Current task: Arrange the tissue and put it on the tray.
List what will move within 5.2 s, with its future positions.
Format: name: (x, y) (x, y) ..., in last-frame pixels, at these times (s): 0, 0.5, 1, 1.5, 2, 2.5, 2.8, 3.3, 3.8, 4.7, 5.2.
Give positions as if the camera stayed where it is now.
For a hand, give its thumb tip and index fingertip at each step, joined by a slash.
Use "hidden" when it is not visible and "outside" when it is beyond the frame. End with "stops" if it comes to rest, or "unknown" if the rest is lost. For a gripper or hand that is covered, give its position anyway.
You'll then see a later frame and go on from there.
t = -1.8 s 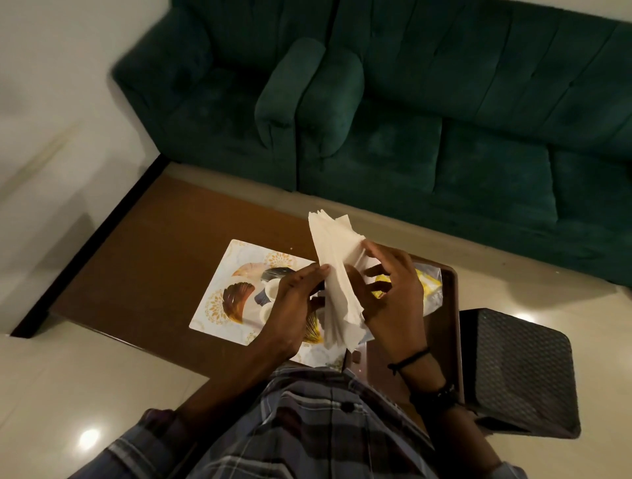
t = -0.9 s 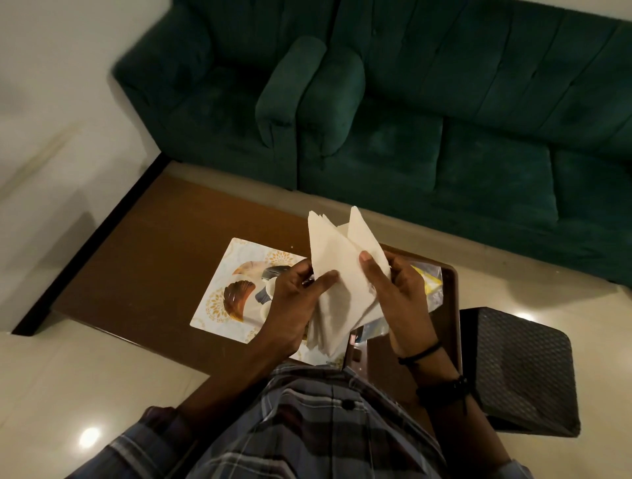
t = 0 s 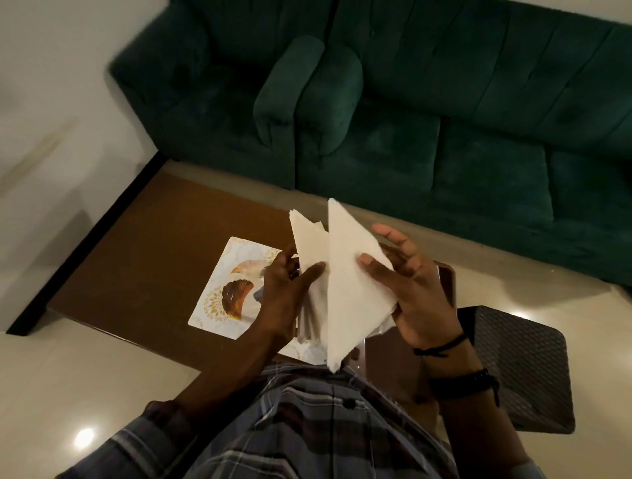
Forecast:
stack of folded white tissues: (343, 281) (332, 280) (323, 258) (312, 257) (303, 254) (313, 250) (296, 279) (271, 288) (286, 257) (283, 260) (281, 265)
left hand: (325, 264)/(311, 245) (318, 248)/(336, 247) (305, 224)/(314, 223) (284, 195)/(293, 208) (269, 195)/(278, 207) (272, 211)/(297, 220) (287, 235)/(298, 236) (258, 255)/(266, 258) (299, 290)/(299, 287) (269, 265)/(272, 258) (265, 268)/(271, 261)
right hand: (363, 265)/(371, 232) (333, 260)/(349, 234) (329, 270)/(336, 252) (303, 289)/(296, 289) (305, 299)/(315, 283) (315, 275)/(320, 256) (305, 275)/(301, 263) (285, 286)/(286, 276) (297, 264)/(307, 250) (310, 271)/(304, 262) (303, 279)/(299, 265)

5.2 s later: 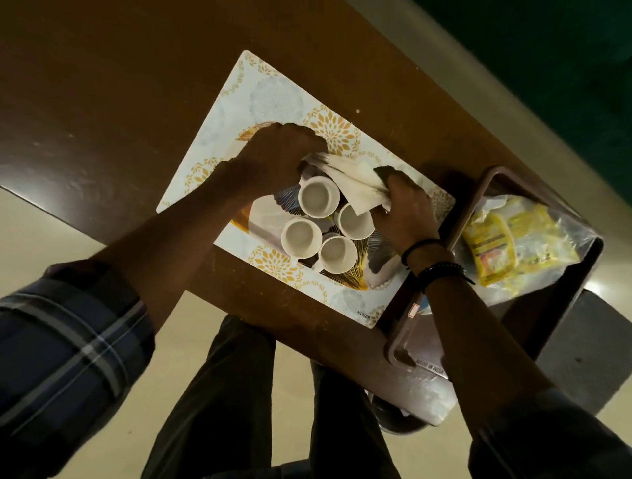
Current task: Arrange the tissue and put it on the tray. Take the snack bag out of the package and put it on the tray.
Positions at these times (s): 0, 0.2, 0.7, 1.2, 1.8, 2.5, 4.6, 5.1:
stack of folded white tissues: (352, 179) (349, 179) (348, 176) (365, 189) stops
clear zip bag with blue seal: (515, 249) (515, 249) (515, 249) (515, 249) (502, 253) (541, 311) (601, 422) (601, 376)
yellow soya chunks packet: (515, 242) (515, 242) (515, 242) (515, 242) (515, 242) (528, 330) (469, 378) (603, 351)
left hand: (312, 166)/(323, 149) (302, 162)/(315, 146) (306, 161)/(313, 153) (370, 193)/(403, 151) (453, 306)/(470, 276) outside unknown
right hand: (375, 204)/(374, 172) (374, 203)/(376, 180) (372, 201)/(375, 183) (432, 226)/(467, 206) (482, 287)/(486, 302) (615, 397)/outside outside outside

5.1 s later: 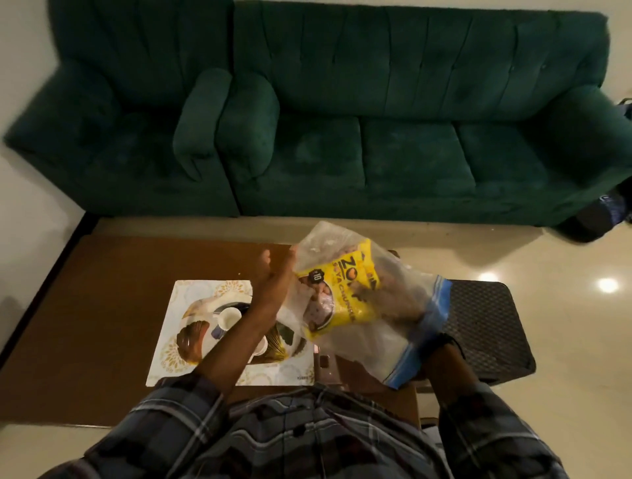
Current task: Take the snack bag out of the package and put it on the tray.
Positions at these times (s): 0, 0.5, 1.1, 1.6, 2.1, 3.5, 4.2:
clear zip bag with blue seal: (360, 301) (345, 286) (341, 324) (348, 338) (360, 315) stops
yellow soya chunks packet: (338, 289) (400, 295) (447, 292) (368, 305) (310, 339) (170, 320) (179, 324)
yellow soya chunks packet: hidden (431, 264) (475, 272) (386, 274) (338, 313) (301, 326) (298, 341)
left hand: (299, 250)/(290, 257) (290, 271)/(294, 278) (307, 314)/(305, 320) (323, 305)/(318, 310) (298, 327)/(303, 321) (167, 326)/(166, 330) (173, 334)/(168, 333)
right hand: (355, 286)/(350, 270) (417, 293)/(417, 282) (464, 289)/(462, 278) (381, 301)/(379, 292) (326, 327)/(326, 311) (284, 319)/(298, 307) (281, 324)/(285, 310)

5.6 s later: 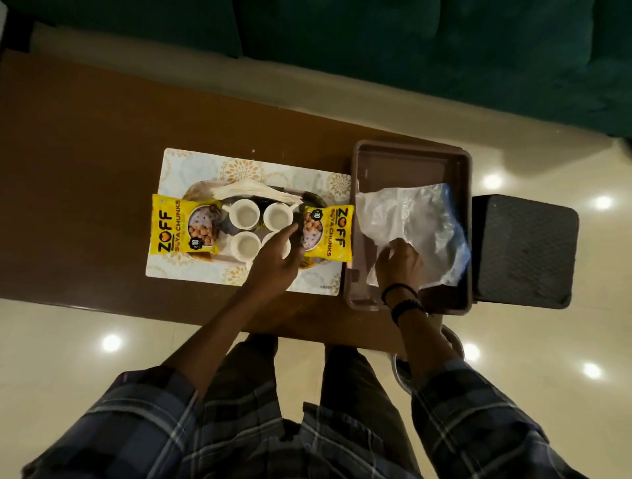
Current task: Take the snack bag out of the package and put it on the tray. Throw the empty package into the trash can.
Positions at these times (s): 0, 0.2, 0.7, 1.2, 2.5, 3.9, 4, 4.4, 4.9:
clear zip bag with blue seal: (415, 235) (410, 202) (298, 211) (346, 185) (387, 243) (517, 325) (538, 326) (551, 347) (465, 362)
left hand: (304, 245)/(297, 224) (308, 226)/(310, 219) (252, 158)/(277, 156) (246, 161)/(259, 168) (318, 181)/(271, 192) (413, 221)/(447, 236) (427, 233)/(451, 237) (470, 312)/(460, 265) (466, 331)/(459, 309)
right hand: (393, 246)/(392, 248) (416, 225)/(411, 218) (372, 288)/(370, 238) (421, 178)/(460, 146) (451, 213)/(481, 210) (488, 287)/(516, 248) (518, 293)/(545, 271) (529, 346)/(542, 350) (458, 374)/(457, 374)

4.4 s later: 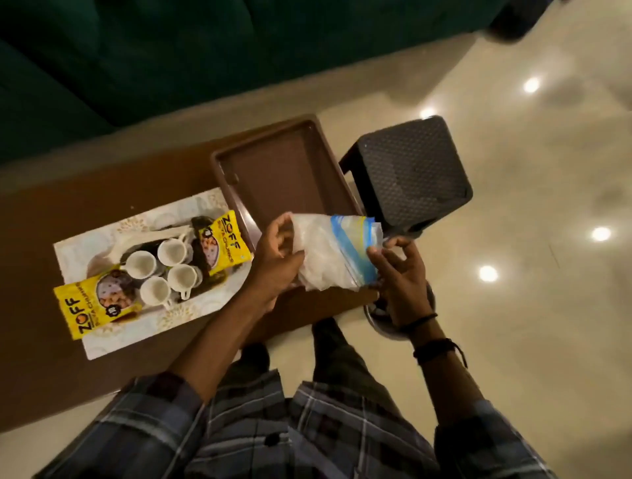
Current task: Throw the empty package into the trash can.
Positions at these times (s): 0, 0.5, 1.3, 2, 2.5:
clear zip bag with blue seal: (334, 251) (403, 291) (389, 276) stops
brown plastic tray: (286, 193) (286, 193) (286, 193) (291, 205) (338, 184)
left hand: (313, 253)/(295, 219) (365, 267)/(356, 251) (344, 266)/(340, 251) (267, 272)/(253, 262) (309, 260)/(294, 244)
right hand: (373, 255)/(386, 253) (412, 304)/(413, 304) (393, 260)/(402, 255) (353, 224)/(357, 213) (408, 212)/(407, 204)

